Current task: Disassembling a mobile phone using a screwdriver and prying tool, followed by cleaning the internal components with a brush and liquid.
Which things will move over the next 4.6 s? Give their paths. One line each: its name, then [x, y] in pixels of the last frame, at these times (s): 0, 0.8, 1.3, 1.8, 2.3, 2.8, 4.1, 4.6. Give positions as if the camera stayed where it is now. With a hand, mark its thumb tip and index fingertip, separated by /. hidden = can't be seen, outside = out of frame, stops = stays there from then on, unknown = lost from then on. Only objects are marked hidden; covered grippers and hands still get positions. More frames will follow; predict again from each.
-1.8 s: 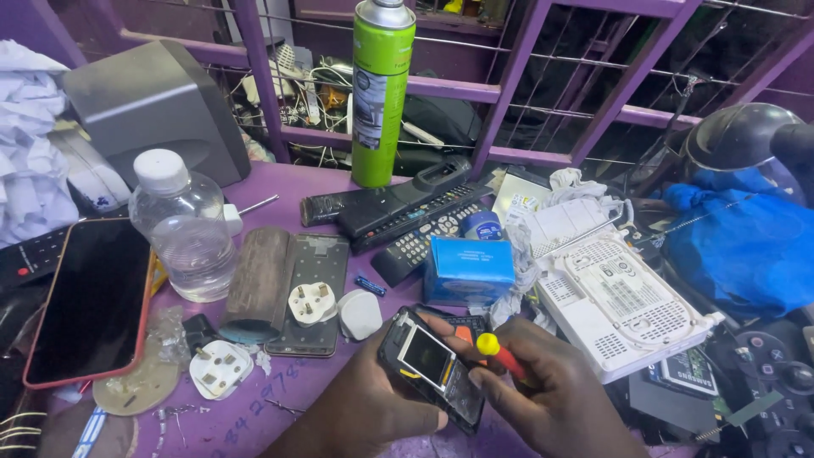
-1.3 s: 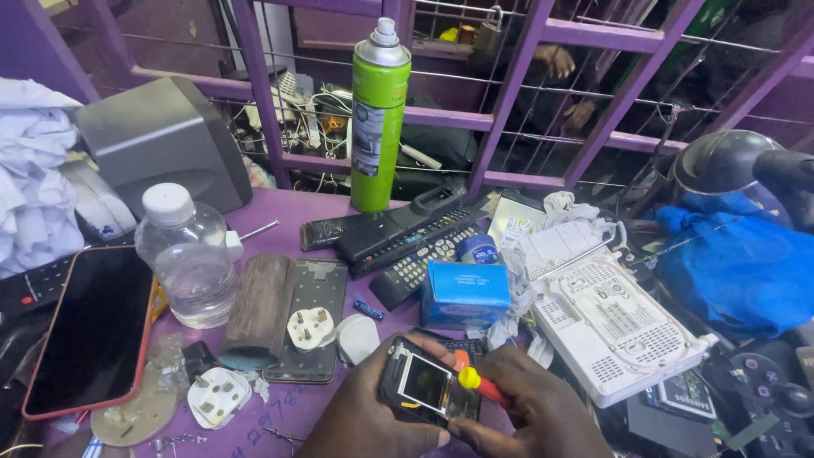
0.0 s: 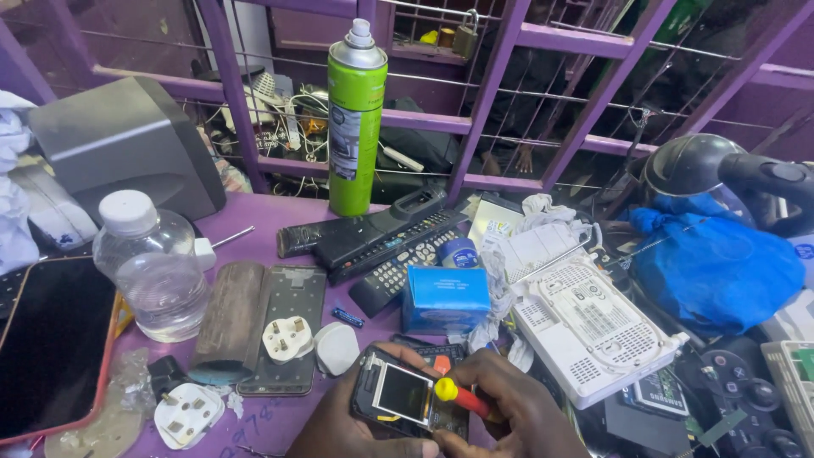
opened black mobile phone with circuit board: [410, 396] [418, 395] [435, 380] [430, 385] [427, 399] [412, 409] [391, 377] [385, 370]
red and yellow screwdriver: [468, 401] [468, 390] [463, 379] [460, 382] [458, 393] [462, 395] [477, 378] [476, 383]
left hand: [436, 448]/[423, 373] [430, 405]/[420, 369] [434, 413]/[436, 369] [436, 417]/[433, 370] [442, 427]/[431, 366] outside/[432, 368] [420, 400]/[423, 393] [414, 389]/[418, 381]
right hand: [435, 431]/[442, 391] [436, 413]/[439, 415] [456, 393]/[439, 416] [458, 399]/[449, 421] [453, 423]/[440, 426] [431, 451]/[443, 410] [456, 391]/[448, 397] [452, 395]/[444, 387]

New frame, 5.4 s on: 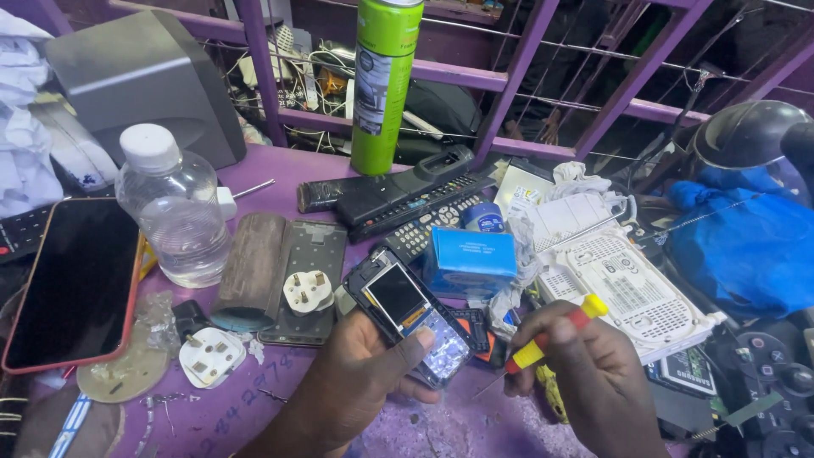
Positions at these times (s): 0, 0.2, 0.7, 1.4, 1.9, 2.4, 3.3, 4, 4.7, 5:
opened black mobile phone with circuit board: [408, 318] [407, 315] [405, 311] [402, 304] [396, 300] [394, 295] [394, 286] [402, 290] [444, 339] [455, 350]
red and yellow screwdriver: [544, 340] [561, 352] [555, 367] [561, 381] [559, 369] [569, 399] [542, 418] [556, 419] [519, 352] [509, 376]
left hand: [434, 335]/[442, 323] [434, 332]/[436, 315] [434, 329]/[440, 315] [424, 315]/[426, 316] [411, 308]/[436, 307] [418, 330]/[429, 288] [417, 314]/[422, 288] [423, 327]/[425, 288] [445, 385]/[471, 343] [465, 396]/[482, 345]
right hand: [550, 324]/[514, 345] [511, 350]/[521, 351] [500, 362]/[501, 355] [496, 378]/[504, 372] [513, 367]/[511, 362] [506, 383]/[495, 370] [480, 393]/[458, 387] [492, 398]/[474, 376] [501, 344]/[478, 290] [473, 367]/[468, 299]

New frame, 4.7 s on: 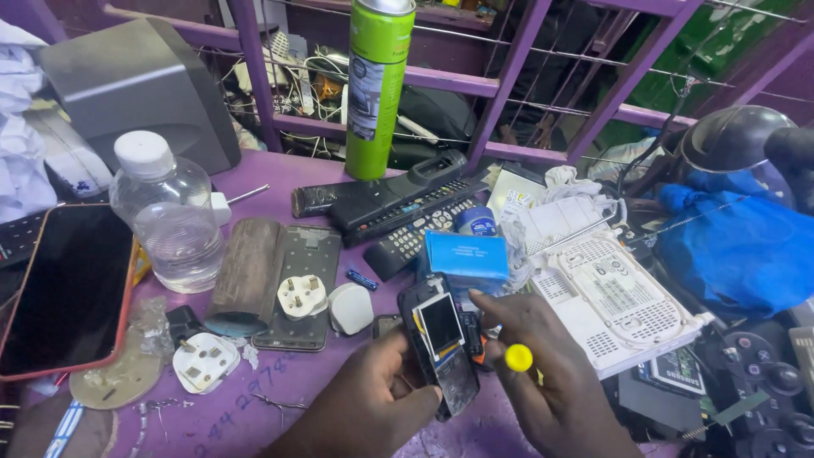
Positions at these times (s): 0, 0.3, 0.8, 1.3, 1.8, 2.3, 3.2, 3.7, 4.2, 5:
opened black mobile phone with circuit board: [440, 345] [450, 356] [431, 334] [430, 337] [443, 369] [440, 398] [432, 404] [432, 391] [428, 391] [450, 382]
red and yellow screwdriver: [513, 358] [503, 381] [506, 404] [496, 409] [542, 371] [538, 353] [547, 346] [557, 339] [498, 352] [529, 373]
left hand: [440, 391]/[467, 348] [459, 401]/[478, 351] [427, 380]/[448, 346] [428, 370]/[452, 333] [434, 398]/[474, 371] [417, 399]/[453, 413] [404, 386]/[430, 420] [396, 380]/[426, 405] [421, 373]/[460, 361] [464, 412]/[467, 352]
right hand: [495, 350]/[473, 296] [468, 373]/[463, 305] [467, 393]/[461, 365] [467, 414]/[446, 348] [496, 354]/[479, 340] [494, 346]/[477, 334] [494, 355]/[466, 332] [518, 338]/[469, 317] [477, 374]/[460, 337] [489, 395]/[490, 374]

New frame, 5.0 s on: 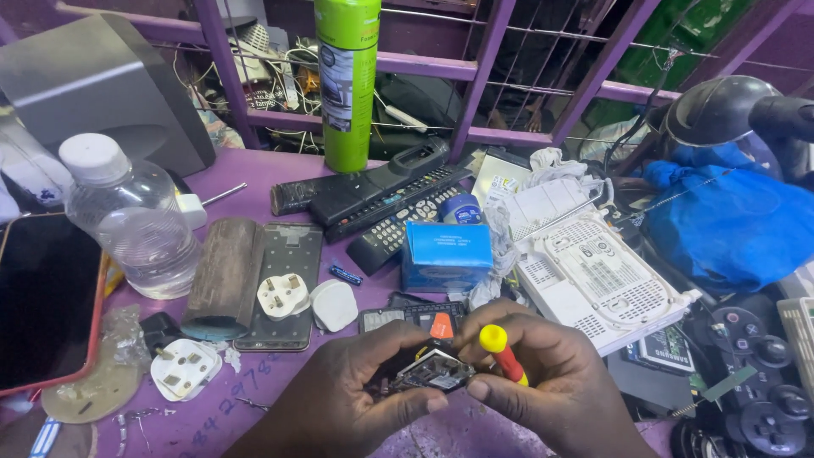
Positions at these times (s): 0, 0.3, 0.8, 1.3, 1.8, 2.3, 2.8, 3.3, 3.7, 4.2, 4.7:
opened black mobile phone with circuit board: [427, 373] [427, 374] [424, 375] [429, 381] [426, 382] [329, 310] [254, 299] outside outside outside outside
red and yellow screwdriver: [506, 359] [508, 366] [506, 371] [504, 347] [495, 335] [484, 320] [458, 383] stops
blue and white toothbrush: [45, 438] [45, 438] [45, 438] [45, 438] [45, 438] [45, 438] [45, 438] [45, 438] [45, 438] [72, 437] [61, 435]
left hand: [441, 403]/[445, 341] [444, 402]/[449, 350] [445, 403]/[443, 361] [444, 411]/[453, 369] [437, 408]/[456, 366] [348, 318]/[350, 276] [278, 295]/[272, 257] outside/[336, 444] outside/[315, 442] outside outside
right hand: [467, 384]/[467, 363] [469, 393]/[469, 371] [469, 388]/[468, 384] [475, 365]/[461, 365] [470, 356]/[462, 364] [479, 341]/[478, 326] [448, 397]/[435, 380] outside outside outside outside

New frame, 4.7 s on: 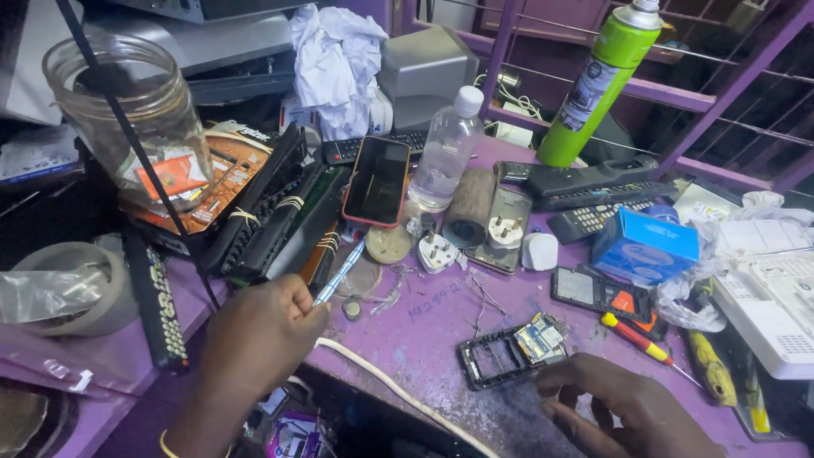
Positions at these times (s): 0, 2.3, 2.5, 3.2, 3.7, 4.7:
blue and white toothbrush: [338, 275] outside outside outside outside outside
clear plastic bottle with white cap: [446, 151] hidden [463, 164] [681, 410] [701, 422] [738, 425]
right hand: [549, 409]/[535, 396] outside outside outside outside outside

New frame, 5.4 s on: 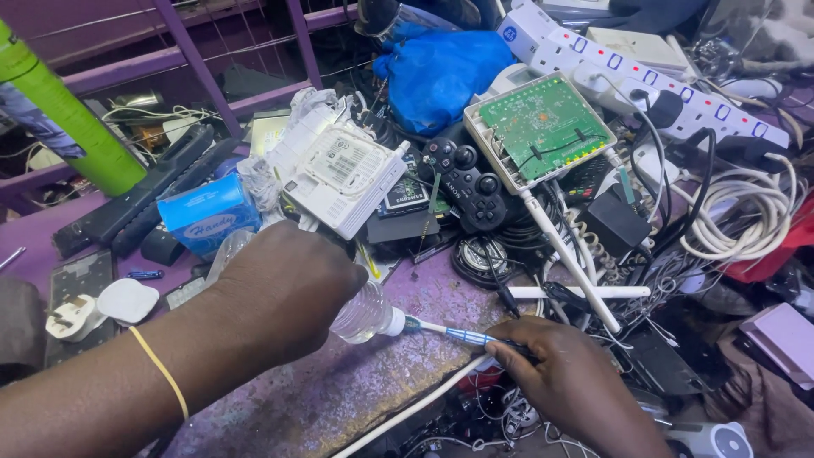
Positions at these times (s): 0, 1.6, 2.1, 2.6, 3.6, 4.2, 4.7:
blue and white toothbrush: [466, 336] [453, 267] [451, 225] [441, 333] [448, 335] [437, 342] [441, 339]
clear plastic bottle with white cap: [334, 296] [372, 352] [337, 298] [307, 192] [327, 217] stops
left hand: [305, 291]/[325, 298] [337, 379]/[349, 301] [308, 320]/[307, 271] [273, 143]/[302, 148] [298, 176]/[326, 175] [278, 185]/[333, 176] [270, 195]/[335, 177]
right hand: [486, 347]/[479, 341] [456, 310]/[451, 319] [443, 269]/[426, 285] [455, 358]/[452, 356] [465, 352]/[461, 357] [460, 362]/[454, 363] [463, 355]/[454, 358]

